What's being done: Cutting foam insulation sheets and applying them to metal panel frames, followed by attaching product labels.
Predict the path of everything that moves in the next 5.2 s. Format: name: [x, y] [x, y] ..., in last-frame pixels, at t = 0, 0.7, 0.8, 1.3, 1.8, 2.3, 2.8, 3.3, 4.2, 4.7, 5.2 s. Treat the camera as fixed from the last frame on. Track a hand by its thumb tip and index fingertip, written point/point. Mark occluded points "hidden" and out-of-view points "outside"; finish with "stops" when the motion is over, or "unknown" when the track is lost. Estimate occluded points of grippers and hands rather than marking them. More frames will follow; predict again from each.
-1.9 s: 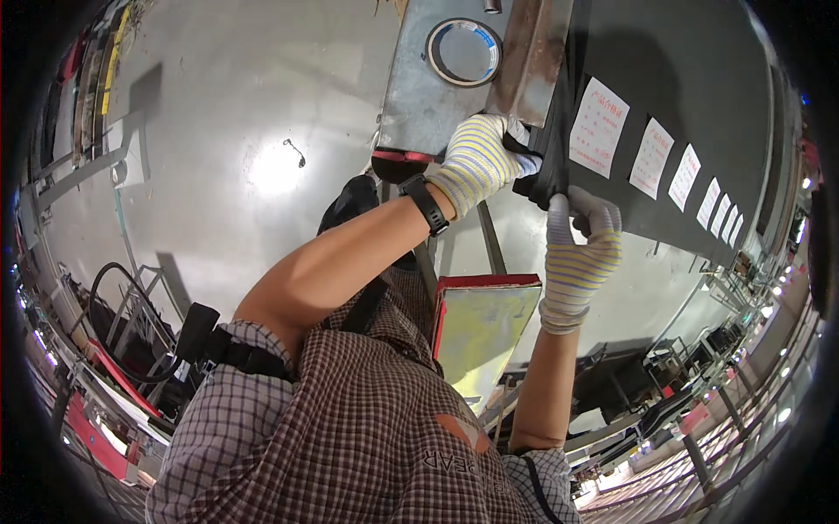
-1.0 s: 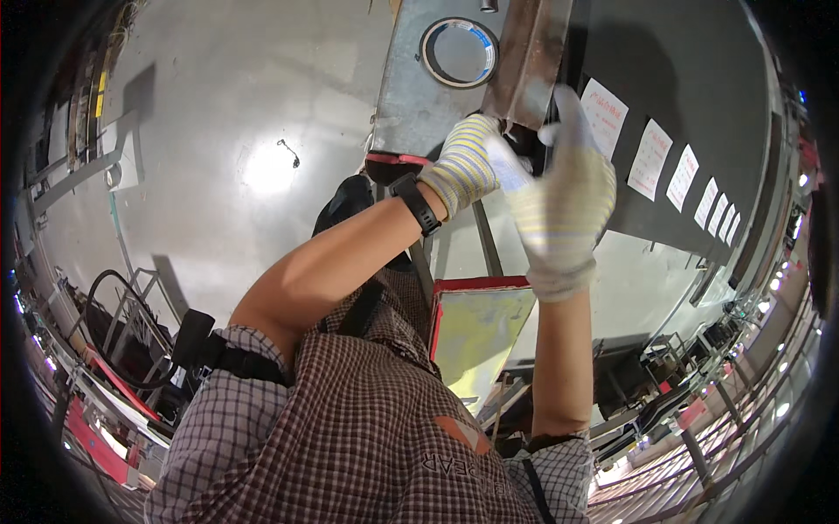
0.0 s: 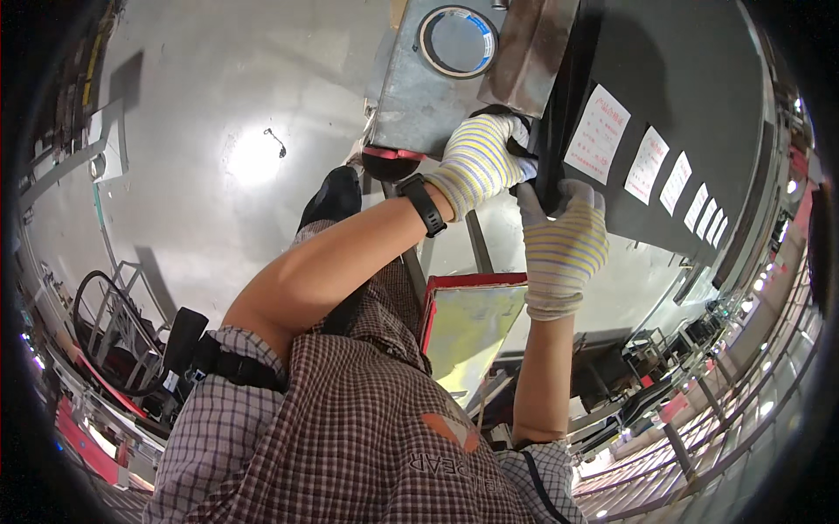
bundle of black foam strips: [566, 105] [560, 120] [557, 117] [556, 123] [554, 125] [547, 121] [519, 120] [513, 129] [504, 124] [506, 126] [520, 96]
single thin black foam strip: hidden hidden hidden hidden hidden hidden [530, 180] [524, 157] [515, 155] [510, 165] [472, 265]
left hand: [525, 168]/[518, 146] [520, 163]/[503, 134] [521, 158]/[502, 132] [533, 160]/[514, 141] [520, 152]/[514, 134] [517, 165]/[498, 141] [475, 151]/[495, 144] [477, 136]/[503, 133] [484, 131]/[485, 117] [451, 141]/[487, 127] [498, 132]/[496, 126]
right hand: [528, 191]/[563, 185] [569, 195]/[587, 195] [566, 194]/[585, 194] [561, 193]/[577, 193] [557, 194]/[570, 191] [568, 209]/[580, 208] [508, 208]/[500, 197] [513, 178]/[503, 168] [504, 177]/[500, 169] [493, 188]/[484, 180] [509, 454]/[511, 450]

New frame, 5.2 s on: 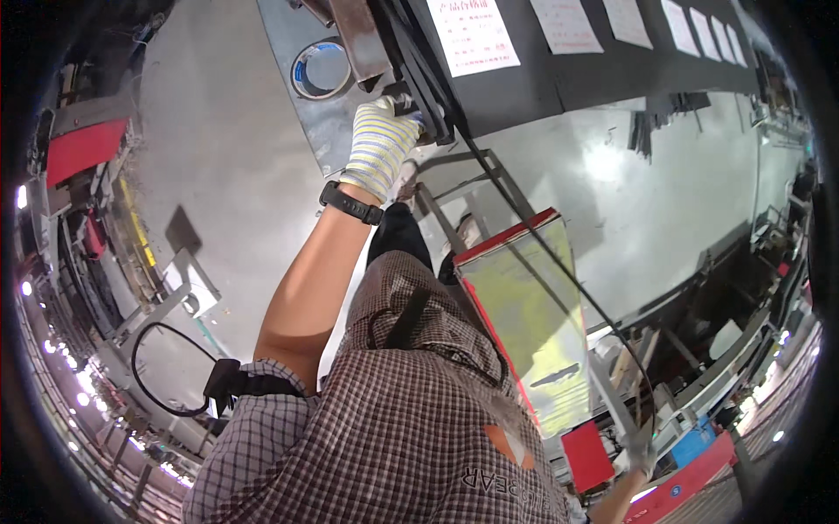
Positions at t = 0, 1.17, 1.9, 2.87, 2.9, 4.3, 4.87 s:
bundle of black foam strips: [419, 63] [433, 52] [455, 60] [437, 62] [437, 62] [434, 57] [430, 46]
single thin black foam strip: [537, 236] outside outside outside outside outside outside
left hand: [426, 105]/[424, 102] [466, 123]/[454, 110] [467, 116]/[454, 111] [449, 118]/[444, 101] [448, 116]/[444, 101] [463, 104]/[449, 96] [468, 109]/[459, 107]
right hand: [652, 421]/[653, 415] [468, 126]/[489, 109] [516, 116]/[527, 116] [467, 144]/[478, 138] [468, 143]/[479, 137] [474, 151]/[478, 138] [596, 27]/[607, 24]

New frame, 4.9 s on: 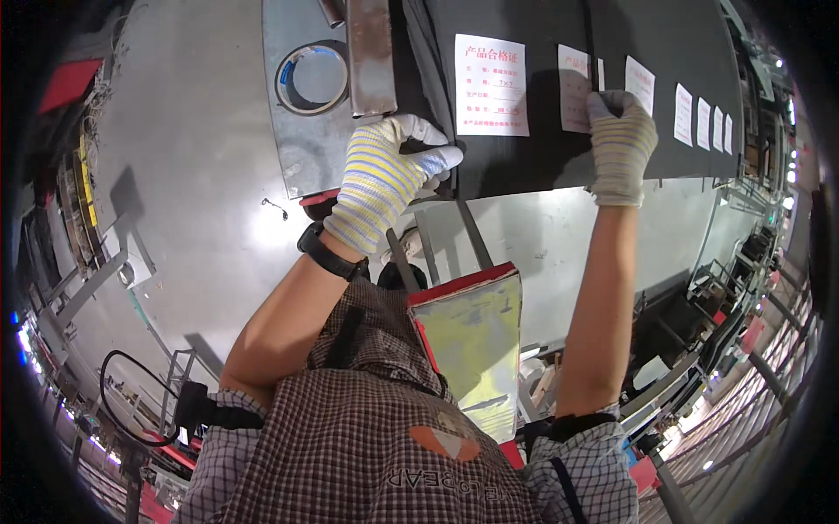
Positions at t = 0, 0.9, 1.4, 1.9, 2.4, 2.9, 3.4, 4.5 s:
bundle of black foam strips: [433, 79] [433, 83] [430, 87] [434, 85] [433, 92] [430, 84] [429, 56] outside
single thin black foam strip: [590, 46] [478, 84] [440, 102] hidden hidden hidden hidden hidden
left hand: [453, 153]/[444, 149] [458, 151]/[440, 146] [437, 157]/[439, 151] [445, 150]/[433, 142] [452, 154]/[432, 154] [451, 153]/[427, 149] [427, 145]/[418, 122] [429, 71]/[409, 44]
right hand: [601, 98]/[612, 96] [487, 160]/[498, 156] [453, 180]/[464, 174] [450, 199]/[459, 189] [457, 203]/[470, 193] [449, 193]/[491, 141] [436, 146]/[487, 78] [426, 137]/[469, 79]

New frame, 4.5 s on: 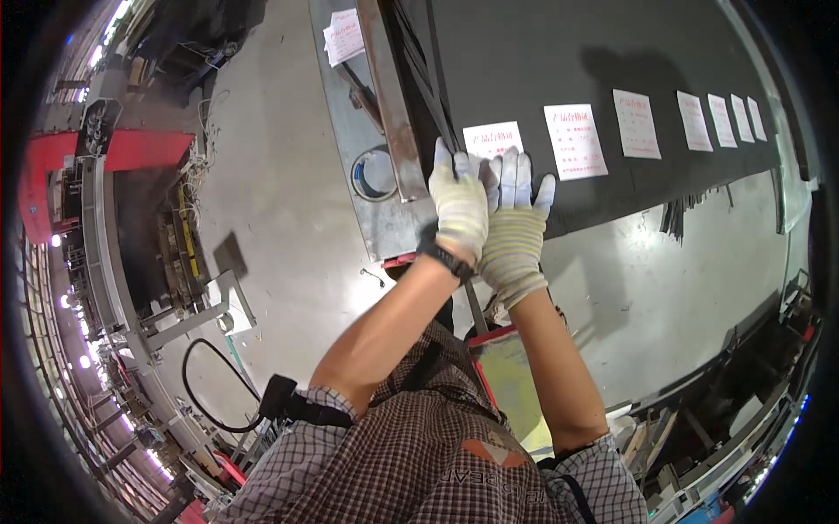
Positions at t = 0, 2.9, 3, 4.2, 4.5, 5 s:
bundle of black foam strips: [459, 92] [486, 107] [491, 118] [529, 201] stops
white product label with red print: [494, 141] [497, 162] [501, 175] [543, 271] stops
left hand: [465, 159]/[449, 138] [457, 200]/[455, 197] [464, 217]/[463, 217] [520, 310]/[489, 286] [520, 310]/[485, 285] [516, 291]/[496, 270]
right hand: [472, 212]/[495, 160] [532, 214]/[527, 220] [531, 229]/[526, 232] [581, 293]/[568, 294] [582, 295]/[570, 289] [585, 285]/[565, 282]

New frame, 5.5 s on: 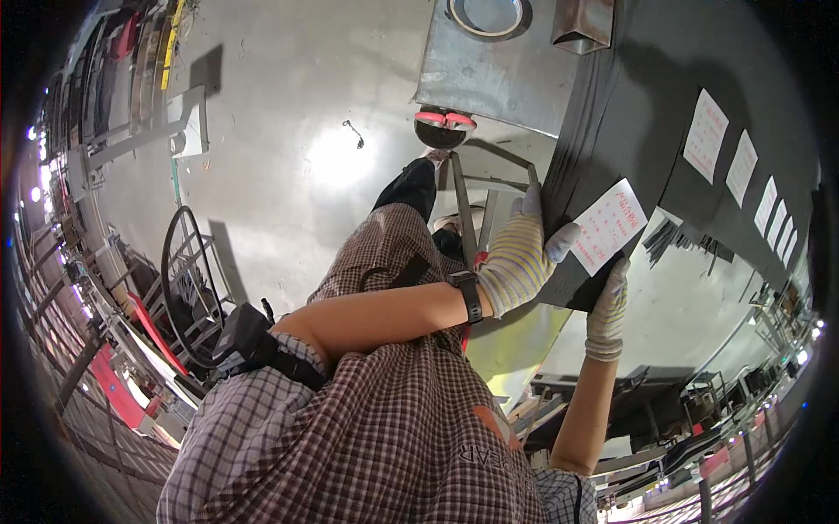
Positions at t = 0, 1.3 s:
left hand: [578, 231]/[537, 190] [548, 278]/[527, 235]
right hand: [627, 261]/[599, 245] [623, 273]/[596, 266]

